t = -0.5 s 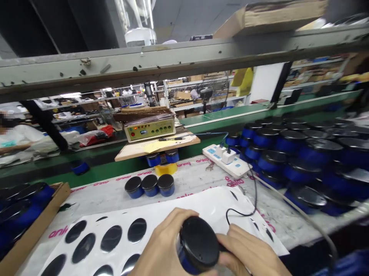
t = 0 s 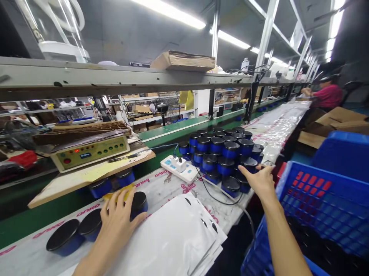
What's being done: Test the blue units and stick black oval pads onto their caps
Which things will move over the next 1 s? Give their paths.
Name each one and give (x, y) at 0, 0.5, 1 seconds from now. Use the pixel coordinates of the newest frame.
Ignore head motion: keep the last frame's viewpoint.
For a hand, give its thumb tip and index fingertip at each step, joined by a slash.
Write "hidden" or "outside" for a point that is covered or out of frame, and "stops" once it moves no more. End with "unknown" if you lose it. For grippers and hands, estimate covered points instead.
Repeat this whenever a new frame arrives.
blue unit with black cap: (138, 205) (130, 208) (130, 208)
blue unit with black cap: (249, 166) (210, 205) outside
black test cable: (216, 199) (200, 218) (202, 219)
right hand: (242, 165)/(261, 167) (152, 264)/(159, 274) outside

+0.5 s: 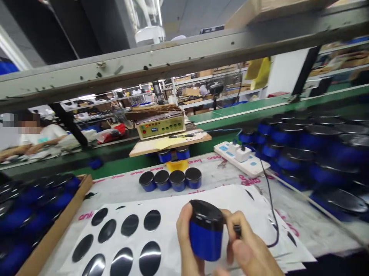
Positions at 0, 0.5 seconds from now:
blue unit with black cap: (301, 211) (183, 237)
right hand: (232, 232)/(234, 243) (207, 243)/(207, 252)

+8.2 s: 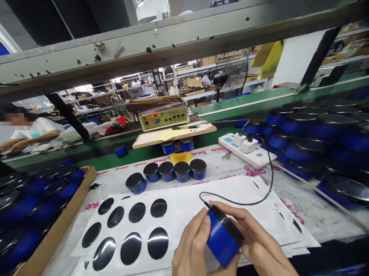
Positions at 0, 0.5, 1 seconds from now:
blue unit with black cap: (223, 235) (211, 232) (235, 202)
black test cable: (262, 199) (275, 199) hidden
right hand: (242, 233)/(215, 208) (238, 241)/(211, 213) unknown

